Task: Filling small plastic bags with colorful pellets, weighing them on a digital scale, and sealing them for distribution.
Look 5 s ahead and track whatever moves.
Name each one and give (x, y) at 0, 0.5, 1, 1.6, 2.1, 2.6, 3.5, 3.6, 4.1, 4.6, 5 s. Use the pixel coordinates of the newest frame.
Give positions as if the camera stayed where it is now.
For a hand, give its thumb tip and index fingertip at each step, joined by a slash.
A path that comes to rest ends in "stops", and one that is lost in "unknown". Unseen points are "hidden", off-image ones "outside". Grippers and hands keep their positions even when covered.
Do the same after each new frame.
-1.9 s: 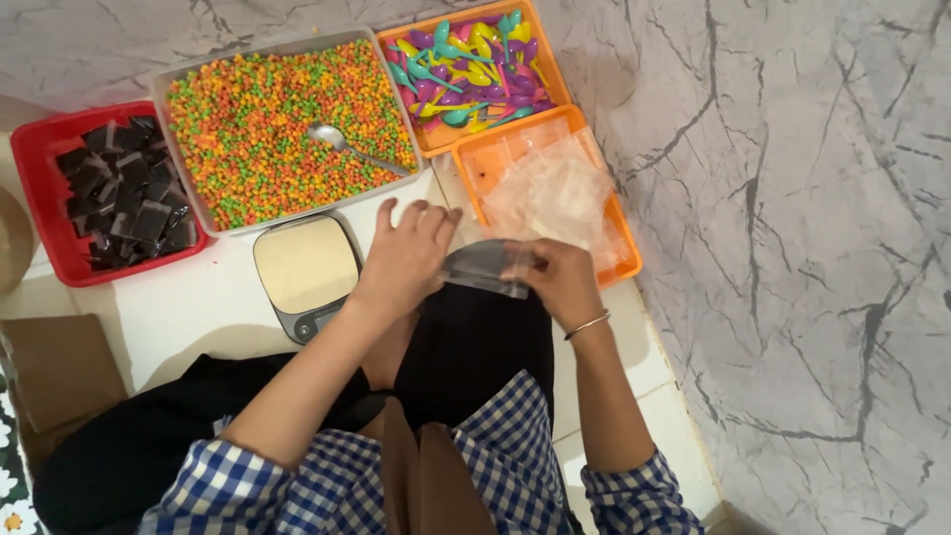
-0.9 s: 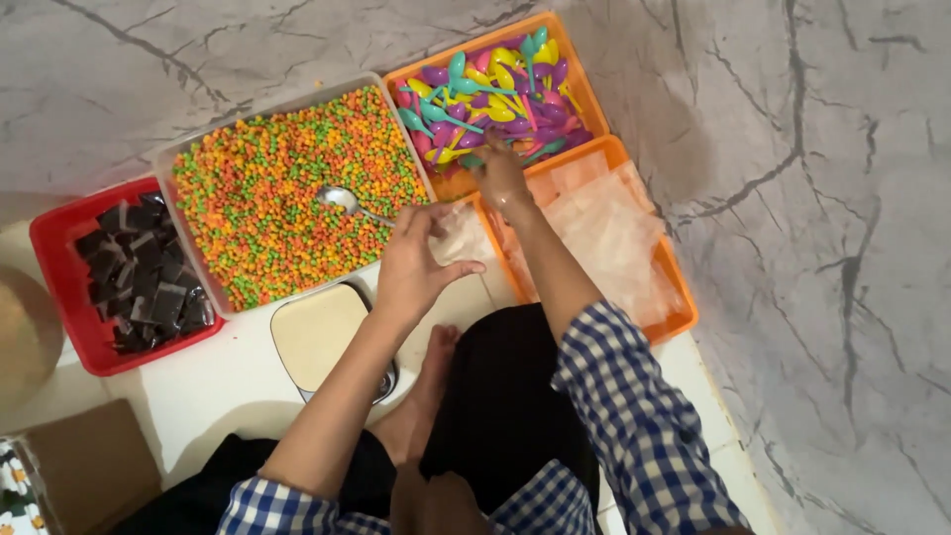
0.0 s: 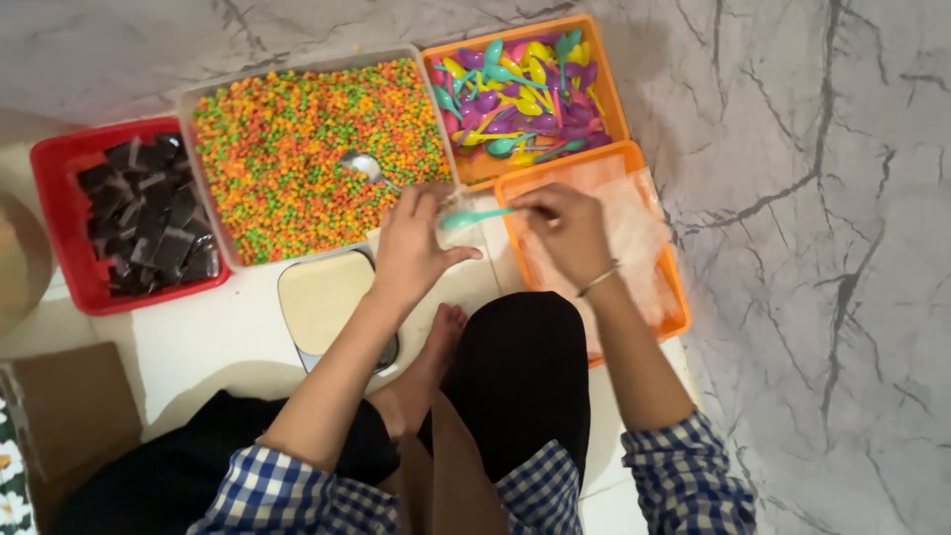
small clear plastic bag: (458, 223) (380, 273) (256, 249) (242, 208) (219, 222) (270, 192) (236, 183) (248, 185) (279, 178) (199, 175) (243, 187)
small teal plastic spoon: (473, 217) (384, 266) (252, 253) (237, 213) (196, 236) (239, 220) hidden hidden hidden hidden hidden
metal spoon: (377, 175) (377, 175) (401, 176) (385, 153) (375, 166) (352, 150) (362, 179) (369, 171) (334, 148) (359, 185) (375, 184)
left hand: (483, 259)/(451, 188) (415, 307)/(375, 232) (304, 264)/(247, 214) (292, 228)/(228, 174) (292, 217)/(249, 160) (335, 195)/(277, 130) (291, 199)/(201, 134) (299, 208)/(229, 140) (332, 184)/(267, 124) (229, 164)/(179, 148) (292, 207)/(224, 147)
right hand: (526, 215)/(512, 201) (381, 280)/(374, 253) (435, 207)/(445, 193) (407, 160)/(411, 157) (416, 158)/(401, 158) (383, 137)/(371, 141) (406, 168)/(392, 175) (422, 159)/(403, 163) (377, 148)/(363, 148) (393, 181)/(383, 186) (425, 175)/(406, 176)

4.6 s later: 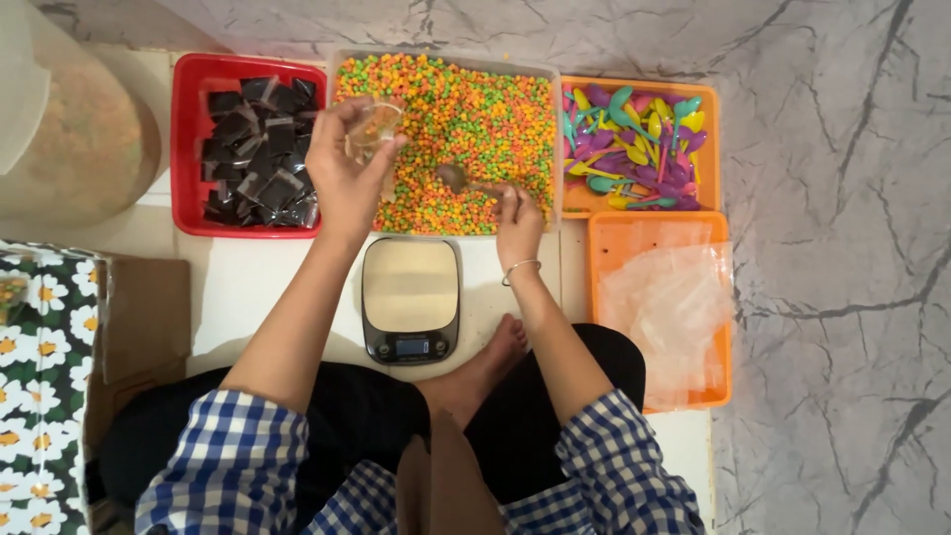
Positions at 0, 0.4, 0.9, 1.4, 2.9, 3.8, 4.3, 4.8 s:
small clear plastic bag: (373, 137) (389, 156) (438, 143) (407, 140) (443, 134) (443, 198) (456, 255) (440, 293)
small teal plastic spoon: hidden hidden hidden hidden hidden hidden (467, 258) (442, 262)
metal spoon: (474, 183) (481, 185) (509, 144) (493, 165) (528, 140) (488, 196) stops
left hand: (403, 135)/(367, 108) (423, 188)/(388, 115) (469, 175)/(430, 104) (435, 143)/(408, 116) (475, 146)/(446, 110) (482, 226)/(407, 156) (429, 287)/(418, 277) (427, 350)/(411, 342)
right hand: (511, 188)/(494, 190) (531, 190)/(513, 186) (560, 165)/(540, 159) (529, 185)/(518, 176) (567, 185)/(551, 172) (456, 224)/(463, 222) (486, 268)/(484, 261) (455, 307)/(454, 299)

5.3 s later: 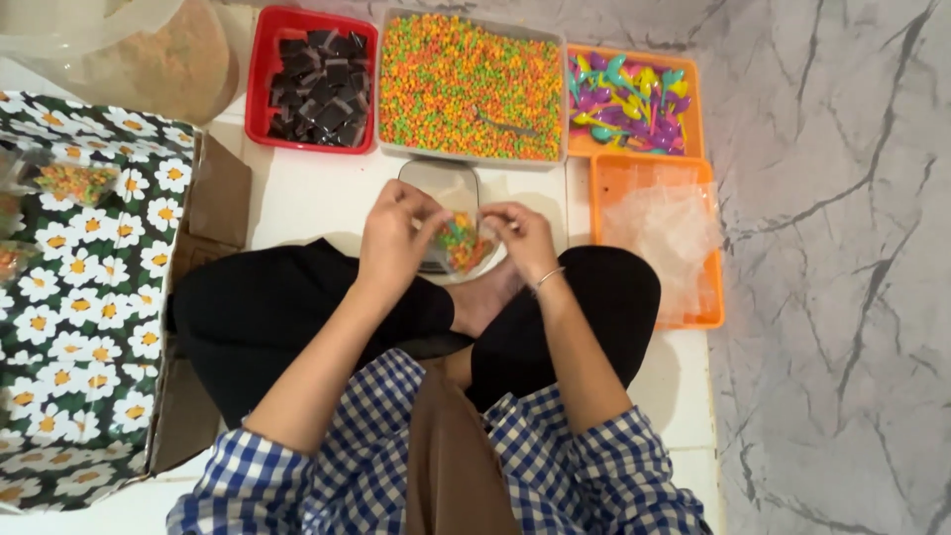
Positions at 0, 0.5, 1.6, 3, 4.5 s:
small clear plastic bag: (461, 242) (434, 208) (434, 208) (429, 204) (312, 164)
small teal plastic spoon: (441, 204) (421, 209) (421, 209) (419, 202) hidden
left hand: (450, 212)/(436, 216) (401, 196)/(402, 195) (350, 208)/(357, 215) (392, 210)/(387, 211) (329, 170)/(292, 152)
right hand: (485, 218)/(481, 209) (624, 248)/(617, 239) (612, 230)/(604, 222) (599, 233)/(592, 226) (356, 129)/(344, 119)

